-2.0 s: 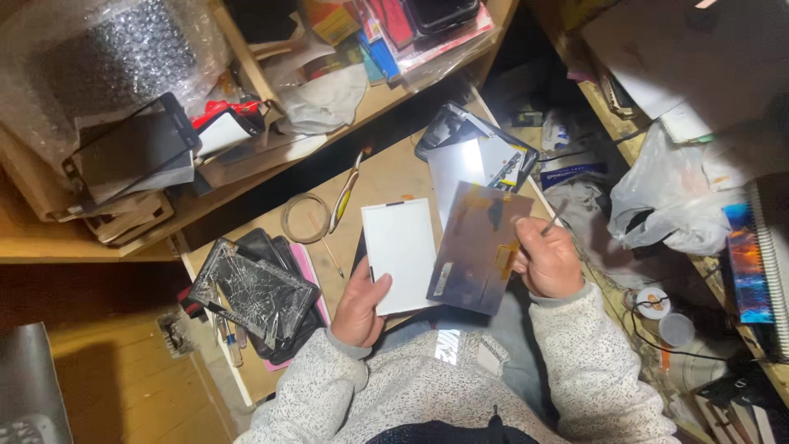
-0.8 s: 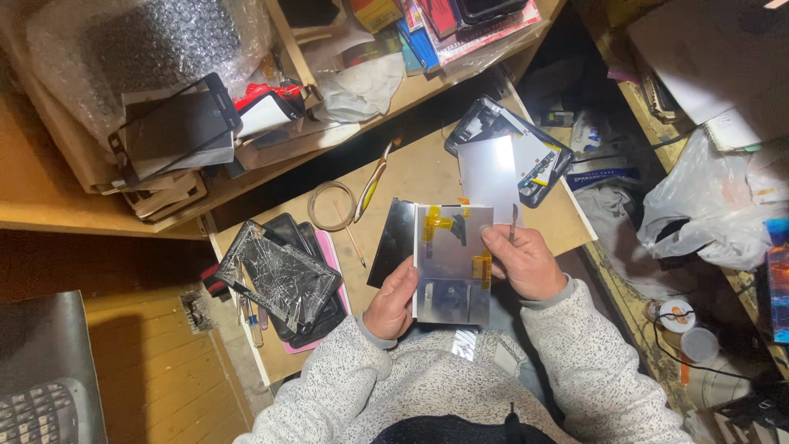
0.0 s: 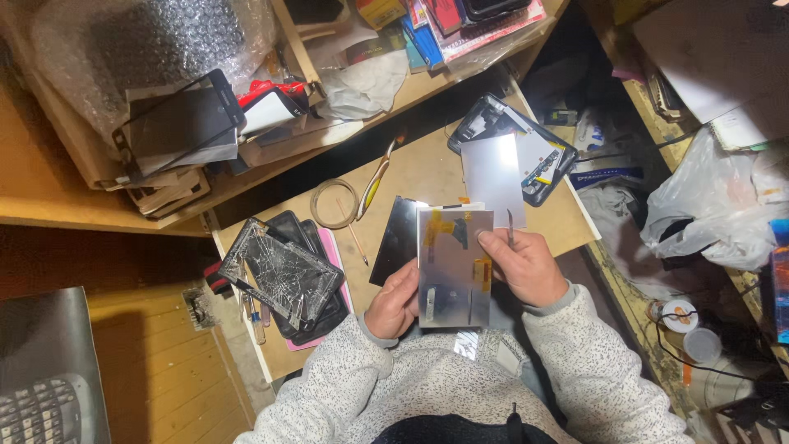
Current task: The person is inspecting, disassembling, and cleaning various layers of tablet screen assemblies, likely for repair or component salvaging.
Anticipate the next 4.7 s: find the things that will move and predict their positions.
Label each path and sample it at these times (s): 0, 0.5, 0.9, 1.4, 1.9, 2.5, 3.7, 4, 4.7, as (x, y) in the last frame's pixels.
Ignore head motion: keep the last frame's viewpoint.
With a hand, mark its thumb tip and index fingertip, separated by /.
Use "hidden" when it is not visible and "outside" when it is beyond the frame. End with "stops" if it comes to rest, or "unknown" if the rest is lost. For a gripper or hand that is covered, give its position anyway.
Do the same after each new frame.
metal-backed LCD panel with yellow tape: (455, 268) (454, 272) (454, 275) (452, 265) (457, 270) (454, 279) (420, 272) stops
white backlight panel: (446, 207) (445, 214) (413, 241) (411, 230) (415, 233) (445, 223) (378, 266) (379, 270) (405, 216)
metal tweezers: (509, 226) (497, 246) (483, 257) (499, 239) (513, 232) (514, 234) (480, 325) (481, 340) (480, 343)
left hand: (416, 267)/(438, 249) (413, 275)/(430, 261) (420, 267)/(438, 263) (417, 263)/(431, 258) (425, 267)/(439, 256) (409, 261)/(435, 246) (358, 228)/(422, 204) (359, 231)/(425, 210) (369, 236)/(450, 229)
right hand: (485, 232)/(496, 263) (477, 243)/(497, 267) (481, 252)/(500, 266) (482, 239)/(498, 252) (494, 239)/(490, 250) (488, 240)/(481, 253) (460, 338)/(471, 280) (464, 338)/(471, 291) (461, 333)/(471, 293)

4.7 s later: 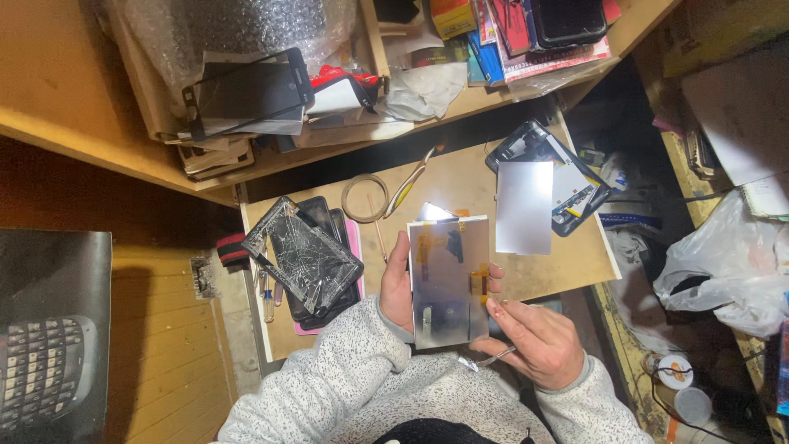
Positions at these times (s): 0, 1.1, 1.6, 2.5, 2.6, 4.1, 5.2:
metal-backed LCD panel with yellow tape: (449, 282) (457, 299) (459, 300) (455, 230) (455, 231) (458, 248) (461, 248)
white backlight panel: (444, 221) (461, 238) (465, 241) (415, 224) hidden (427, 250) (437, 208)
metal tweezers: (494, 358) (542, 254) (554, 243) hidden hidden (495, 286) (483, 280)
left hand: (404, 234)/(486, 241) (412, 258)/(488, 254) (416, 259)/(488, 254) (405, 188)/(477, 186) (405, 190)/(478, 191) (404, 224)/(496, 218) (411, 233)/(496, 226)
right hand: (475, 345)/(493, 307) (501, 265)/(498, 251) (497, 261)/(501, 262) (489, 286)/(498, 259) (492, 281)/(500, 260) (448, 315)/(502, 251) (440, 314)/(502, 249)

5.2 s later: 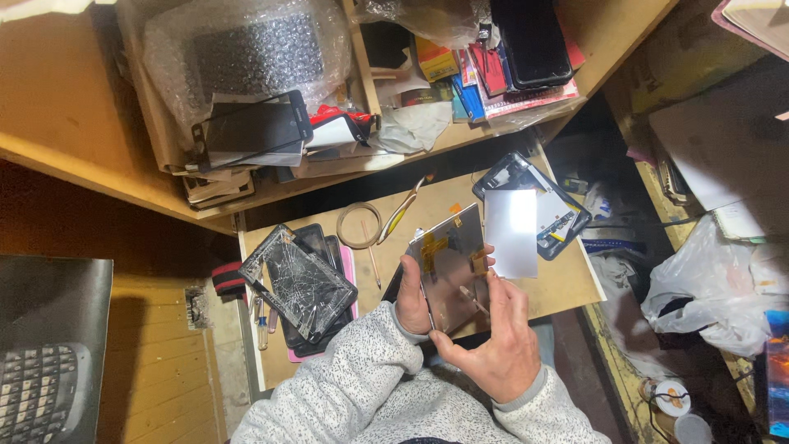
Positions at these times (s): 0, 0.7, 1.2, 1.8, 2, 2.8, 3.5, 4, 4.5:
metal-backed LCD panel with yellow tape: (452, 270) (441, 246) (443, 247) (442, 248) (440, 247) (438, 246) (494, 247) (529, 244) (551, 254)
white backlight panel: (429, 232) hidden hidden hidden hidden hidden (432, 257) (445, 287) (446, 271)
metal tweezers: (475, 301) (493, 274) (498, 302) (498, 307) (496, 306) hidden hidden (512, 340) (534, 352)
left hand: (405, 256)/(485, 248) (393, 217)/(461, 205) (389, 209)/(465, 206) (396, 211)/(471, 208) (388, 213)/(468, 207) (392, 230)/(454, 218) (363, 236)/(418, 213) (356, 256)/(427, 240) (411, 236)/(416, 223)
right hand: (435, 335)/(491, 271) (478, 303)/(502, 258) (476, 300)/(486, 278) (471, 303)/(482, 282) (469, 303)/(480, 279) (426, 314)/(474, 259) (553, 310)/(471, 286) (581, 301)/(489, 277) (606, 317)/(506, 293)

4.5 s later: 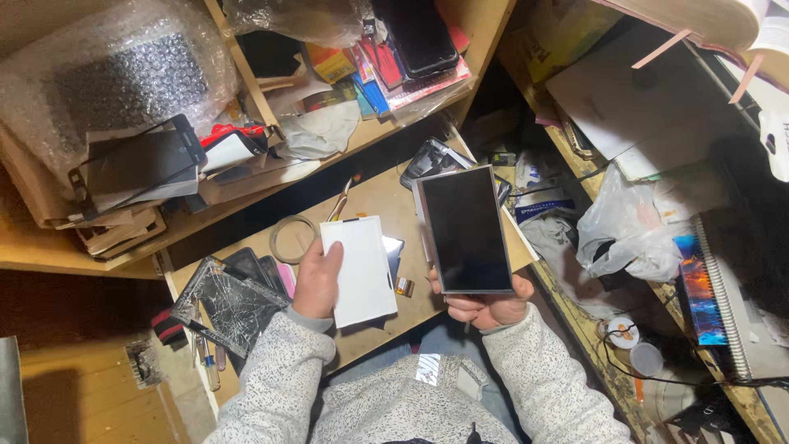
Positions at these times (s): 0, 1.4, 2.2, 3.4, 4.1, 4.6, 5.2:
metal-backed LCD panel with yellow tape: (465, 231) (329, 272) (331, 296) (499, 312) (518, 309) (447, 283) (409, 282)
white backlight panel: (359, 270) (320, 242) stops
metal tweezers: (467, 327) (423, 291) (424, 269) hidden hidden (451, 363) (438, 364)
crumpled white tissue: hidden hidden hidden hidden (639, 315) (436, 289) (414, 299)
left hand: (337, 241)/(342, 227) (259, 255)/(338, 229) (269, 275)/(335, 258) (494, 264)/(506, 274) (486, 254)/(546, 293) (415, 234)/(451, 239) (384, 243)/(428, 247)
right hand: (522, 278)/(433, 276) (422, 303)/(408, 320) (420, 278)/(414, 275) (770, 345)/outside (649, 320)/(649, 315) (461, 336)/(441, 303) (441, 337)/(415, 307)

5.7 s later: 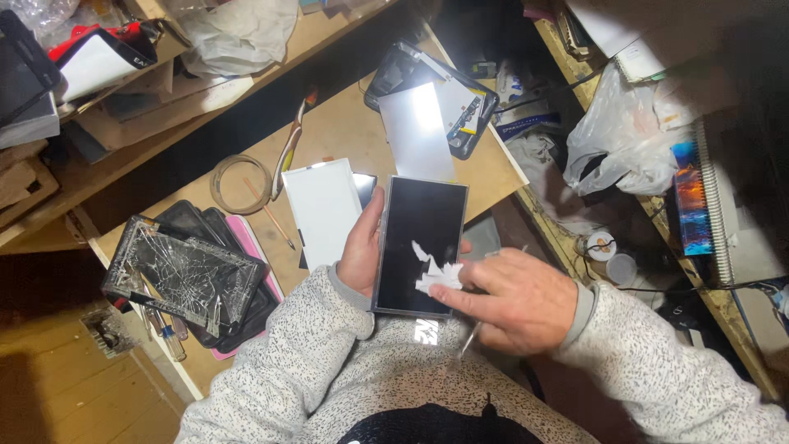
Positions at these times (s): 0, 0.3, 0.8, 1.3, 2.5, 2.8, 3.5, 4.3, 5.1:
metal-backed LCD panel with yellow tape: (420, 247) (417, 252) (421, 271) (415, 241) (390, 245) (397, 249) (404, 252) (377, 239) outside
metal tweezers: (470, 339) (471, 300) (450, 272) hidden (420, 284) (396, 271) (393, 280) (418, 372) hidden
crumpled white tissue: (438, 274) (457, 227) (442, 200) (380, 290) (408, 223) (388, 203) (400, 209) (405, 292) (448, 240)
left hand: (383, 186)/(461, 208) (381, 192)/(445, 209) (394, 211)/(458, 225) (375, 192)/(435, 207) (335, 196)/(392, 197) (343, 193)/(397, 193) (356, 196)/(418, 199) (310, 192)/(407, 202) outside
right hand: (475, 315)/(433, 282) (486, 280)/(449, 239) (470, 252)/(430, 211) (412, 340)/(375, 298) (427, 307)/(408, 232) (396, 306)/(379, 213) (391, 313)/(376, 217) (425, 327)/(400, 314) (454, 254)/(449, 243)

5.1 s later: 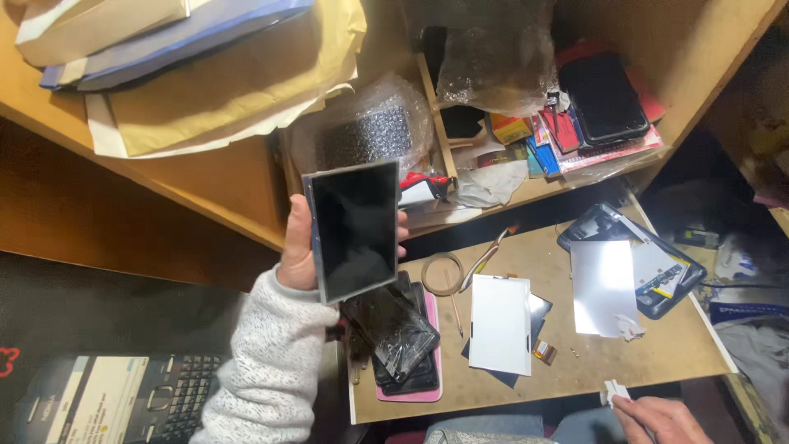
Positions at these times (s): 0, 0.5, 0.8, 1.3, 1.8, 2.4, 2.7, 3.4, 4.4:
metal-backed LCD panel with yellow tape: (355, 229) (378, 122) (375, 132) (363, 137) stops
silver translucent film sheet: (604, 289) (604, 289) (604, 289) (604, 289) (604, 289) (604, 289) (604, 289) (606, 291) (671, 333)
metal tweezers: hidden hidden hidden hidden hidden hidden (662, 354) (615, 314) (780, 389)
crumpled white tissue: (615, 392) (627, 391) (634, 395) (645, 392) (652, 394) (664, 353) (669, 340) hidden (561, 367)
left hand: (293, 199)/(385, 194) (391, 150)/(372, 84) (385, 162)/(371, 108) (359, 201)/(353, 157) (341, 203)/(352, 182) (396, 253)/(395, 221) (545, 328)/(543, 296) (596, 289)/(579, 286) (506, 320)/(471, 302)
right hand: (620, 412)/(617, 397) (641, 406)/(630, 396) (642, 409)/(633, 398) (654, 414)/(637, 394) (640, 408)/(629, 391) (681, 374)/(687, 365) (677, 347)/(674, 344) (620, 321)/(632, 319) (698, 358)/(708, 355)

